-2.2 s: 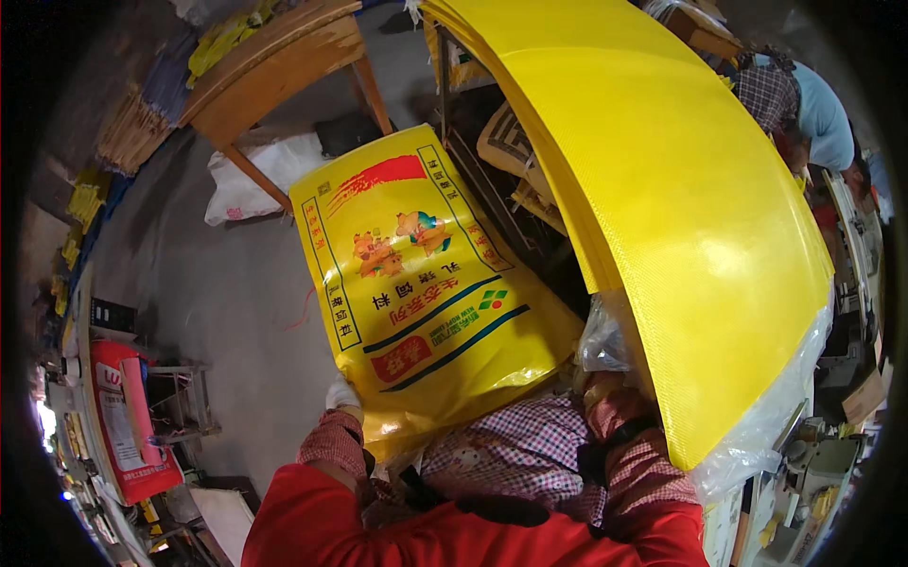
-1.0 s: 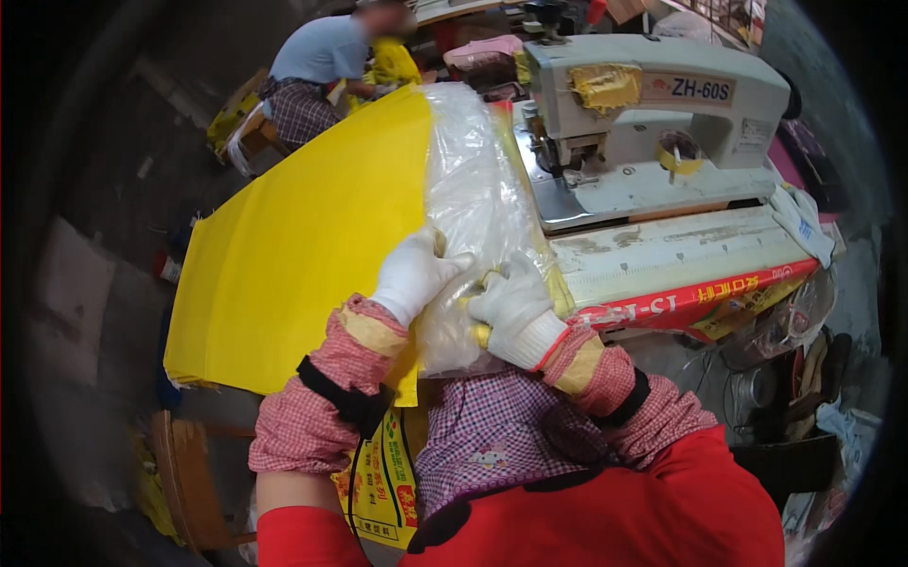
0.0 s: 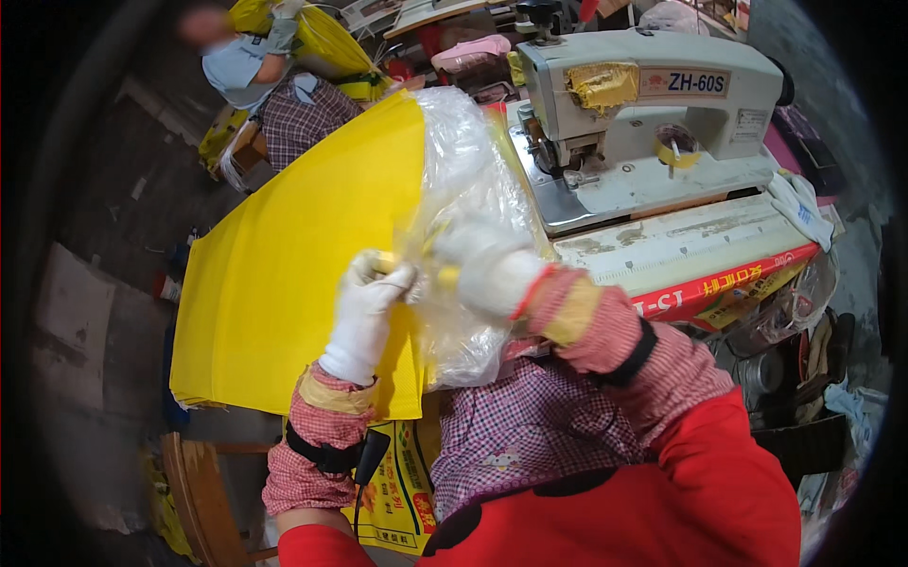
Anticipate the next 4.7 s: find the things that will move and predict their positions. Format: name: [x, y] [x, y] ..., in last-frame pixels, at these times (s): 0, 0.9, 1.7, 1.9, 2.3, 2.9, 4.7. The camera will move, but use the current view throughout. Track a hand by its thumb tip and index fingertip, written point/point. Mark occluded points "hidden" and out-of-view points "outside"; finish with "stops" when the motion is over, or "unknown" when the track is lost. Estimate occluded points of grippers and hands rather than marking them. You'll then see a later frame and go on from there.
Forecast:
yellow woven feed bag with clear liner: [319, 255] [317, 302] [323, 278] [326, 296] [339, 282] [338, 254] [479, 341]
left hand: [405, 265]/[402, 269] [372, 207]/[384, 169] [431, 187]/[425, 193] [398, 172]/[394, 178] [372, 136]/[368, 131] outside [518, 152]/[525, 144]
right hand: [450, 280]/[448, 267] [343, 189]/[345, 176] [342, 305]/[355, 281] [332, 295]/[361, 285] [348, 280]/[367, 267] [458, 448]/[441, 442] [625, 354]/[619, 321]

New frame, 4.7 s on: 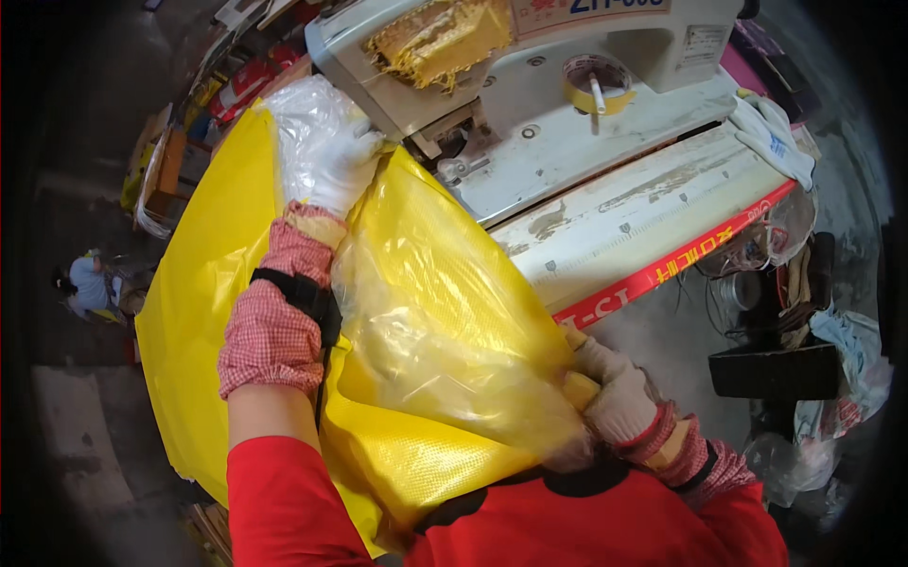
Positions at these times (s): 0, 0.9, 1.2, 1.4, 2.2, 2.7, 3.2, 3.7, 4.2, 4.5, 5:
yellow woven feed bag with clear liner: [418, 340] [391, 359] [386, 343] [389, 331] [375, 374] [353, 364] [343, 316] [355, 325] [317, 236] [286, 217] [267, 219]
left hand: [383, 144]/[390, 131] [438, 330]/[439, 318] [306, 285]/[286, 264] [304, 250]/[291, 210] [521, 327]/[526, 248] [529, 437]/[546, 363] outside/[334, 560] [505, 548]/[492, 529] [269, 433]/[264, 390] [470, 470]/[443, 445] [513, 497]/[496, 485]
right hand: [561, 378]/[550, 335] [546, 388]/[545, 337] [543, 380]/[544, 332] [526, 353]/[528, 293] [454, 223]/[450, 214] [421, 221]/[419, 213] [446, 241]/[442, 227] [444, 254]/[442, 242] [406, 257]/[404, 251] [401, 262]/[400, 256] [395, 269]/[396, 264]

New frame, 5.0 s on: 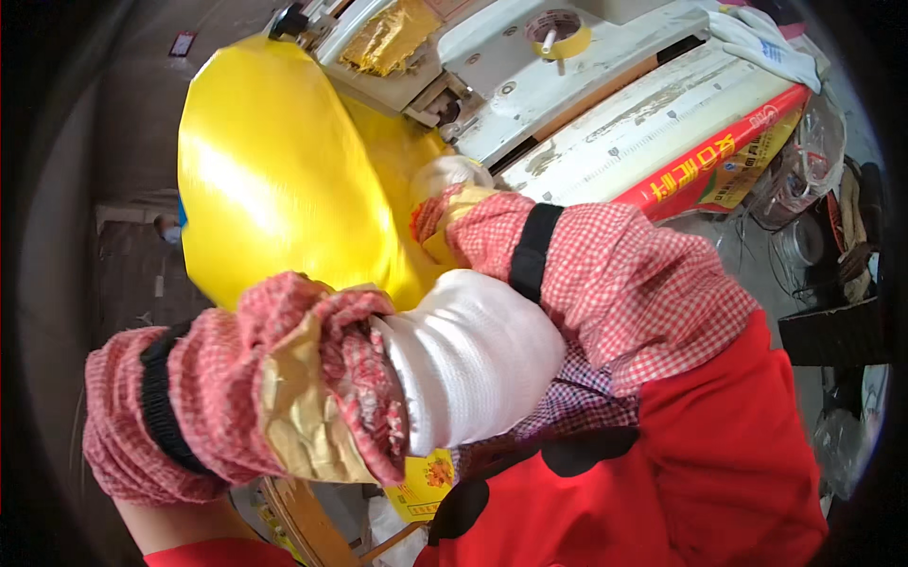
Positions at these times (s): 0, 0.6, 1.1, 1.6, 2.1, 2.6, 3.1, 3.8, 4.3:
yellow woven feed bag with clear liner: [305, 184] [321, 171] [336, 203] [360, 219] [394, 254] [311, 173] [267, 174] [313, 277] [309, 253]
left hand: [490, 398]/[473, 383] [474, 333]/[476, 309] [477, 371]/[476, 354] [499, 386]/[496, 364] [417, 329]/[414, 316] [476, 243]/[468, 238] [355, 245]/[354, 247] [266, 381]/[283, 360] [248, 355]/[259, 350]
right hand: [426, 225]/[429, 222] [420, 215]/[426, 212] [395, 286]/[394, 281] [448, 217]/[471, 180] [481, 317]/[467, 283] [473, 211]/[467, 186] [418, 198]/[403, 169] [322, 448]/[288, 448] [151, 102]/[131, 118]

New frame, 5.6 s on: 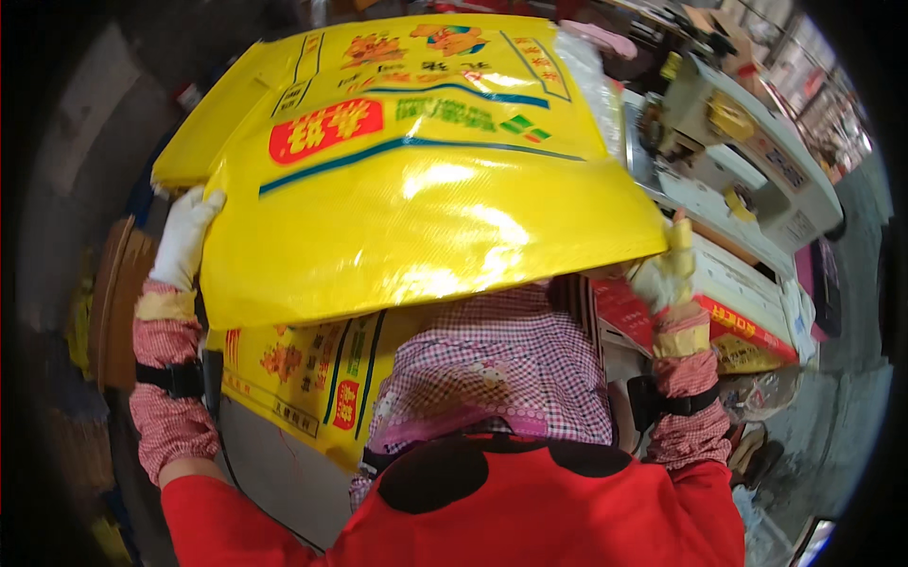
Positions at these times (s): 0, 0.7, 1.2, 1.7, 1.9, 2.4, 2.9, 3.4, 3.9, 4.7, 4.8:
yellow woven feed bag with clear liner: [418, 156] [219, 361] [285, 351] [297, 347] [333, 351] stops
yellow woven feed bag with clear liner: [220, 120] [220, 120] [220, 120] [220, 120] [220, 120] [220, 120] [373, 106] [377, 127] [374, 146] [385, 133] [380, 135]
left hand: [217, 191]/[227, 188] [295, 494]/[296, 491] [360, 477]/[362, 479] [351, 458]/[330, 456] [312, 366]/[297, 355] [534, 148]/[515, 132] [500, 97]/[505, 108] [392, 94]/[398, 102] [563, 73]/[584, 52] [586, 44]/[586, 41] [586, 71]/[582, 69]
right hand: [677, 215]/[631, 202] [378, 273]/[386, 284] [405, 275]/[410, 276] [443, 357]/[416, 337] [534, 218]/[508, 195] [578, 199]/[575, 185] [533, 149]/[544, 164] [439, 245]/[425, 240] [501, 75]/[509, 67] [442, 96]/[434, 104] [432, 95]/[433, 94]

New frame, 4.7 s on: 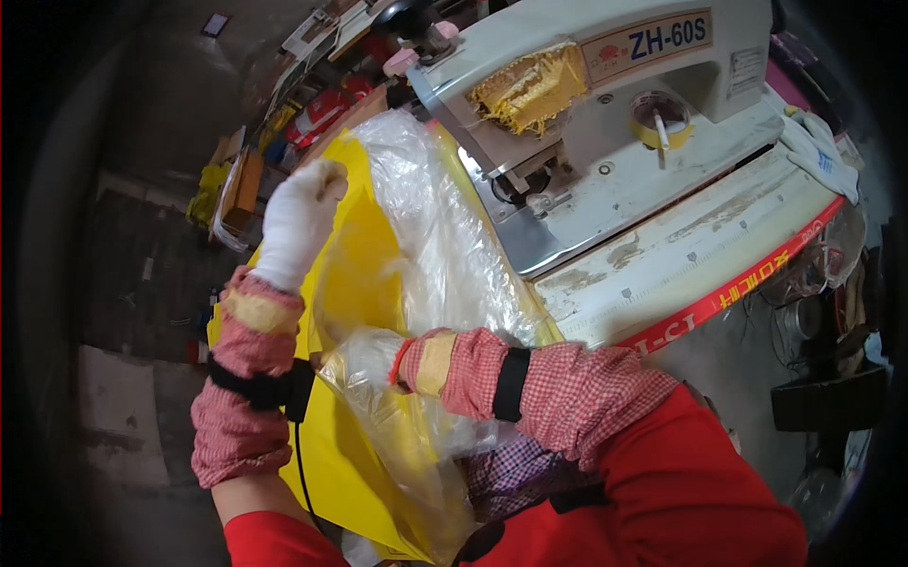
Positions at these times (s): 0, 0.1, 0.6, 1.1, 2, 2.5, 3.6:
yellow woven feed bag with clear liner: [340, 340] [339, 345] [337, 363] [340, 357] [343, 337] [325, 343] [345, 334]
left hand: [345, 188]/[344, 181] [360, 241]/[361, 235] [364, 221]/[385, 159] [413, 279]/[400, 173] [323, 194]/[322, 186] [241, 101]/[240, 99] [234, 75]/[234, 78]
right hand: [314, 370]/[324, 354] [306, 384]/[314, 354] [324, 407]/[304, 386] [319, 413]/[317, 375] [327, 421]/[315, 367] [423, 524]/[404, 503] [441, 379]/[448, 349]

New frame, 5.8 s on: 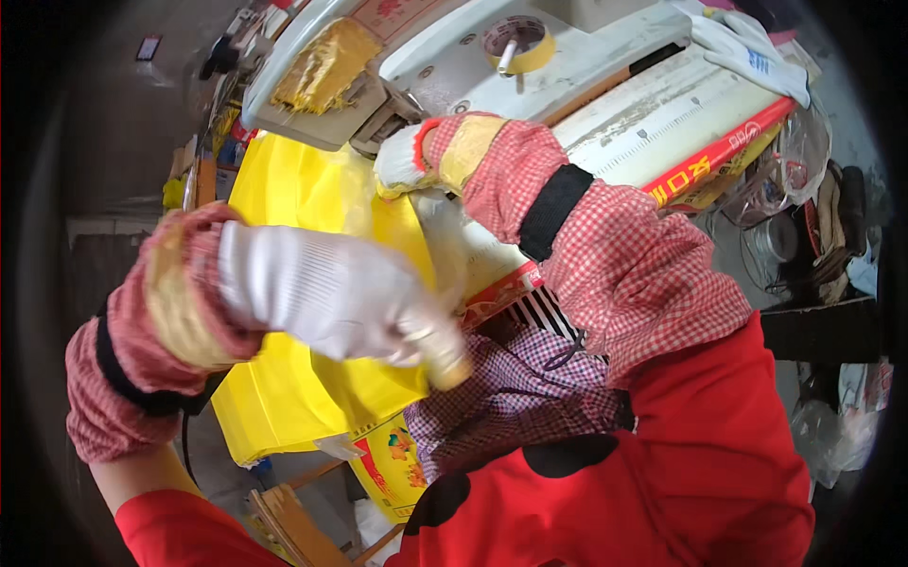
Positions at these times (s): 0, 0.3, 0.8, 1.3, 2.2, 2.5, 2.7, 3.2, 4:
yellow woven feed bag with clear liner: [326, 283] [325, 275] [297, 317] [316, 342] [299, 291] [250, 197] [265, 235] [266, 232] [263, 224]
left hand: [407, 386]/[442, 368] [364, 397]/[345, 369] [406, 505]/[396, 502] [463, 505]/[451, 497] [384, 476]/[373, 471] [350, 339]/[326, 314] [305, 417]/[287, 395] [442, 409]/[451, 392] [416, 290]/[411, 285]
right hand: [394, 199]/[399, 188] [401, 195]/[404, 191] [401, 287]/[412, 276] [424, 239]/[430, 212] [393, 270]/[393, 257] [387, 263]/[389, 251] [390, 263]/[393, 251] [391, 260]/[391, 249] [408, 222]/[409, 210]

